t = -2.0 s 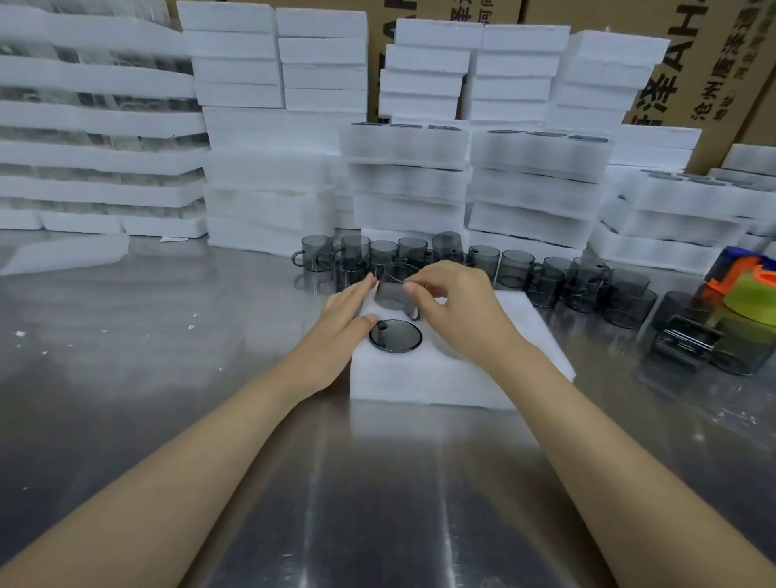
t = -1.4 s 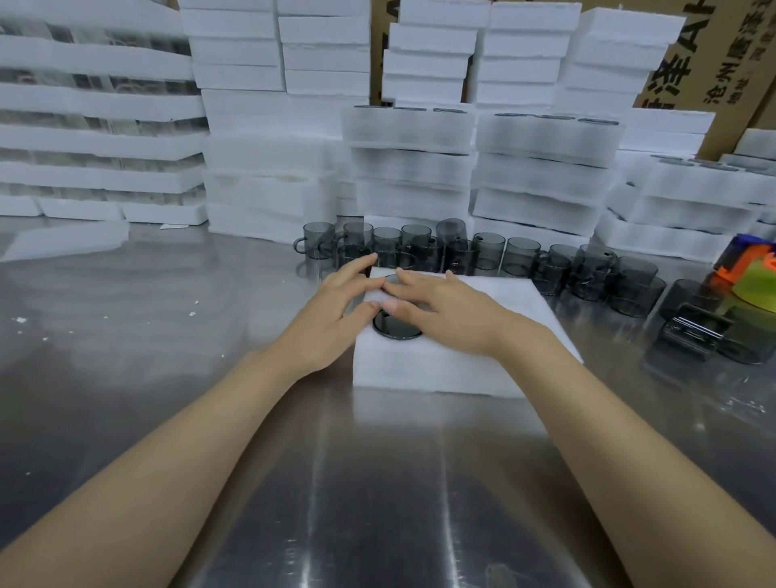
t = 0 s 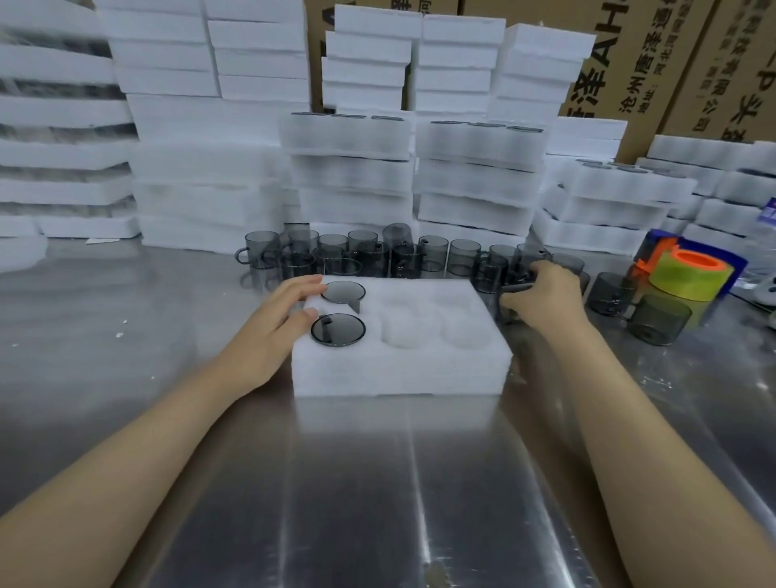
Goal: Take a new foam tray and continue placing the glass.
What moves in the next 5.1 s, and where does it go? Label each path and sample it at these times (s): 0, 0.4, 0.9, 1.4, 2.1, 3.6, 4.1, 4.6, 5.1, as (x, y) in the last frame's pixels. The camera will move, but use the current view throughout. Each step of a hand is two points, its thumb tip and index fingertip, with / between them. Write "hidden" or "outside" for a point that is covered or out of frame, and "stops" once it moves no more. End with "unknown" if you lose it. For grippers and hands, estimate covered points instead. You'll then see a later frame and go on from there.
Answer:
smoky glass mug: (518, 301) (432, 232) (390, 249) (406, 262) (403, 259) (388, 294) (396, 293) stops
smoky glass mug: (658, 320) (658, 320) (658, 320) (658, 320) (658, 320) (658, 320) (671, 319) (560, 325) (516, 300)
right hand: (510, 298)/(524, 284) (406, 266)/(425, 245) (391, 280)/(398, 280) (390, 284)/(399, 253) (407, 288)/(409, 267) (374, 298)/(377, 281) (600, 300)/(626, 298) (552, 307)/(563, 303) (469, 297)/(504, 271)

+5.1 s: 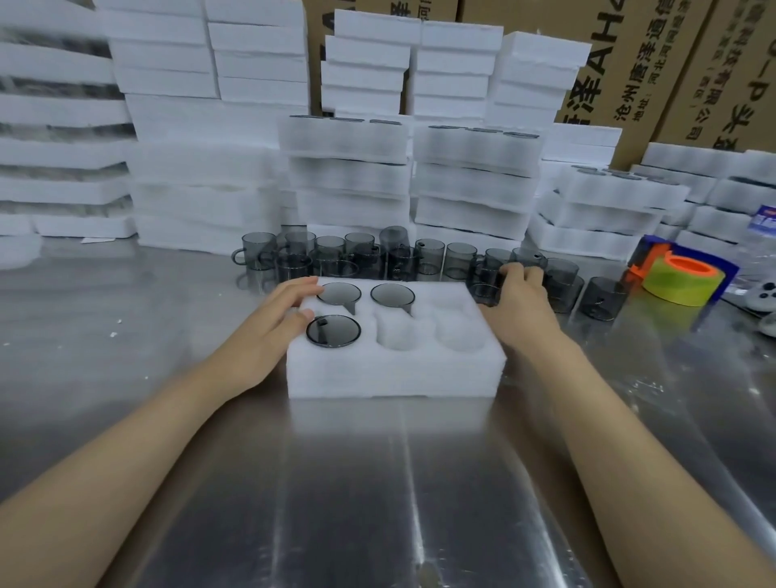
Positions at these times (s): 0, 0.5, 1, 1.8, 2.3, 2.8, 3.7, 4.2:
smoky glass mug: (512, 303) (481, 254) (448, 254) (447, 281) (438, 297) stops
smoky glass mug: (601, 299) (601, 299) (601, 299) (601, 299) (601, 299) (601, 299) (571, 232) (391, 281)
right hand: (466, 300)/(500, 275) (469, 276)/(488, 228) (463, 240)/(457, 244) (437, 289)/(437, 253) (415, 304)/(417, 272) (536, 282)/(537, 258) (561, 231)/(575, 231) (375, 315)/(404, 297)

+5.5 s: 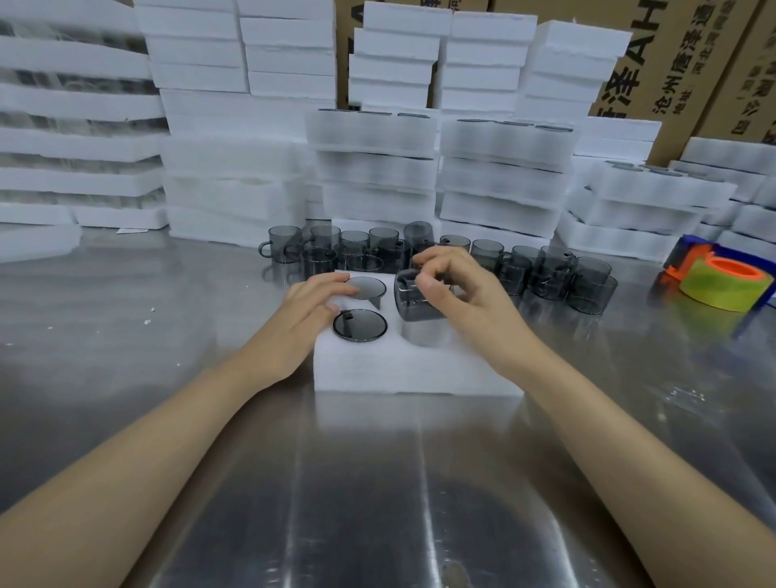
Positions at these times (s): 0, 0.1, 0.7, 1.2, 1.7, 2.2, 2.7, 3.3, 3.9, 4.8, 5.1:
smoky glass mug: (421, 295) (415, 303) (421, 310) (413, 328) (424, 328) stops
smoky glass mug: (590, 293) (590, 293) (590, 293) (590, 293) (590, 306) (590, 315) (538, 314) (504, 260) (494, 316) (484, 330) (487, 332)
left hand: (333, 300)/(360, 289) (334, 299)/(361, 289) (333, 299)/(358, 288) (337, 298)/(359, 289) (334, 298)/(359, 289) (336, 300)/(362, 291) (333, 300)/(360, 289) (333, 300)/(360, 289) (333, 298)/(360, 289) (335, 302)/(361, 289) (351, 307)/(362, 305)
right hand: (414, 281)/(417, 272) (403, 291)/(420, 250) (404, 315)/(391, 287) (377, 348)/(389, 292) (570, 301)/(579, 264) (584, 306)/(601, 302) (512, 325)/(527, 286) (498, 262)/(491, 256) (482, 306)/(479, 289) (439, 316)/(435, 274) (470, 279)/(477, 267)

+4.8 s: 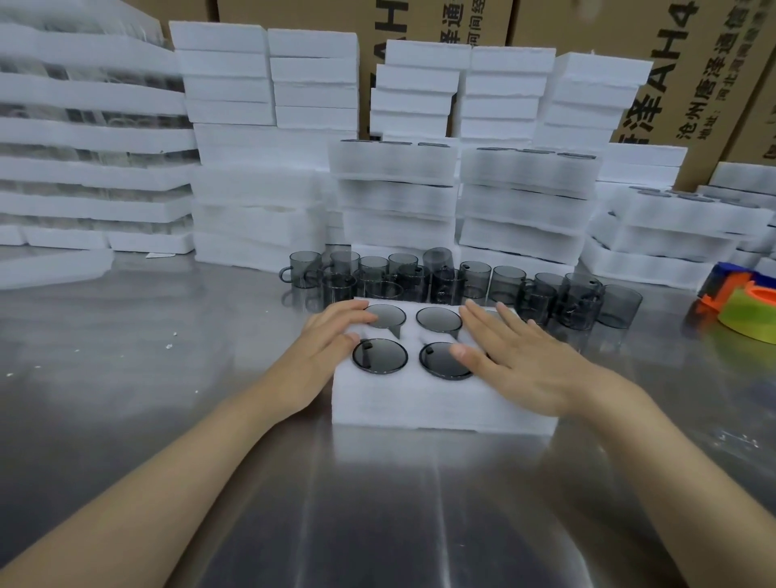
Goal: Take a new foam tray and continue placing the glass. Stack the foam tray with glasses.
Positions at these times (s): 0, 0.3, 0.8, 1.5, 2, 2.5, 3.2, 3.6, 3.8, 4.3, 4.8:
white foam tray: (443, 367) (446, 367) (440, 333) (580, 379) (589, 387) (600, 392) (585, 396) (650, 383) (651, 386) (629, 392) (632, 355)
smoky glass mug: (384, 316) (383, 316) (379, 277) (522, 314) (519, 311) (526, 324) (539, 336) (563, 340) (559, 342) (557, 342) (593, 306)
smoky glass mug: (439, 319) (439, 319) (443, 286) (577, 332) (579, 334) (588, 338) (603, 340) (612, 341) (612, 341) (611, 342) (644, 327)
smoky glass mug: (492, 321) (491, 321) (508, 294) (648, 350) (648, 350) hidden hidden (666, 339) (667, 339) (665, 339) (727, 361)
smoky glass mug: (446, 360) (447, 360) (442, 356) (575, 369) (582, 376) (611, 388) (619, 391) (673, 389) (670, 392) (670, 390) (612, 346)
smoky glass mug: (509, 363) (512, 364) (517, 365) (659, 394) (667, 402) (669, 401) (708, 393) (733, 389) (734, 388) hidden hidden
bunch of smoky glass mugs: hidden (568, 296) (568, 296) (568, 296) (564, 295) (523, 298) (471, 312) (436, 328) (408, 334) (402, 327) (402, 327)
left hand: (355, 330)/(381, 317) (370, 337)/(382, 333) (361, 338)/(355, 255) (380, 347)/(395, 328) (450, 414)/(485, 366) (451, 427)/(491, 398) (479, 448)/(535, 439) (538, 476)/(575, 460) (504, 474)/(510, 471) (513, 446)/(564, 409) (369, 323)/(394, 280)
right hand: (462, 348)/(456, 302) (493, 309)/(500, 295) (499, 293)/(503, 263) (675, 303)/(673, 308) (547, 261)/(558, 264) (508, 288)/(520, 280) (466, 302)/(482, 275) (418, 306)/(449, 283) (385, 310)/(411, 286) (677, 456)/(640, 399) (591, 355)/(623, 361)

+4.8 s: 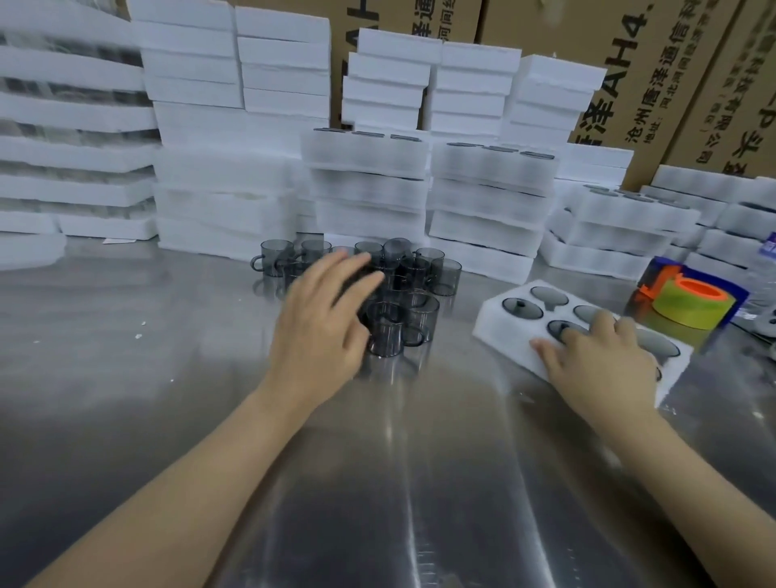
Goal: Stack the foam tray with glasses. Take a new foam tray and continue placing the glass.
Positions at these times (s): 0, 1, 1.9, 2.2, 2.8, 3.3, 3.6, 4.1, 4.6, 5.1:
white foam tray: (580, 339) (545, 306) stops
white foam tray: hidden (226, 175) (218, 157) (284, 129) (343, 410) (377, 378) (382, 376) (374, 380) stops
smoky glass mug: (548, 296) (531, 268) stops
smoky glass mug: (590, 314) (555, 285) stops
smoky glass mug: (655, 343) (586, 308) stops
smoky glass mug: (563, 331) (515, 286) stops
smoky glass mug: hidden hidden hidden hidden (424, 318) (439, 299) (439, 229) (332, 285) (319, 299) (311, 328)
left hand: (346, 312)/(370, 272) (239, 279)/(229, 267) (218, 170)/(227, 155) (308, 236)/(340, 198) (370, 468)/(424, 454) (431, 416)/(462, 396) (472, 405)/(473, 355) (272, 281)/(297, 282) (294, 267)/(319, 283) (310, 300)/(309, 305)
right hand: (544, 340)/(571, 344) (443, 291)/(434, 266) (430, 283)/(413, 267) (454, 285)/(440, 271) (414, 336)/(410, 303) (449, 302)/(444, 307) (448, 236)/(443, 253) (331, 316)/(339, 256) (331, 323)/(321, 264) (319, 328)/(299, 295)

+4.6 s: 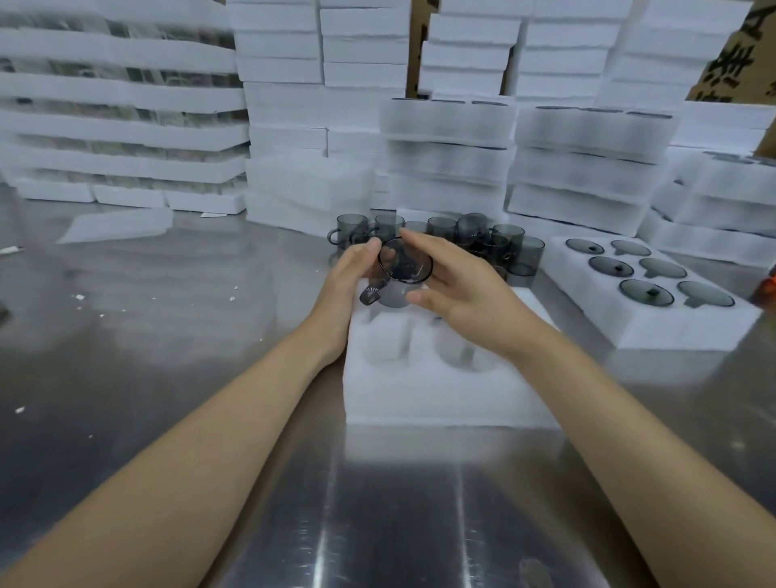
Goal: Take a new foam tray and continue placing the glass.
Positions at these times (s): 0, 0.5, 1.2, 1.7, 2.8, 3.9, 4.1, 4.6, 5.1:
smoky glass mug: (398, 269) (388, 298) stops
smoky glass mug: hidden hidden hidden hidden hidden (463, 219) (470, 209) (449, 272) (447, 285)
left hand: (373, 237)/(396, 254) (388, 271)/(388, 274) (383, 273)/(394, 264) (386, 270)/(401, 272) (381, 268)/(401, 273) (382, 270)/(402, 274) (382, 271)/(402, 275) (386, 269)/(403, 274) (358, 251)/(372, 267)
right hand: (409, 294)/(401, 234) (397, 298)/(378, 265) (464, 248)/(463, 281) (465, 261)/(476, 297) (486, 266)/(483, 280) (470, 258)/(467, 217) (454, 238)/(461, 224) (422, 266)/(442, 281) (426, 284)/(457, 304)

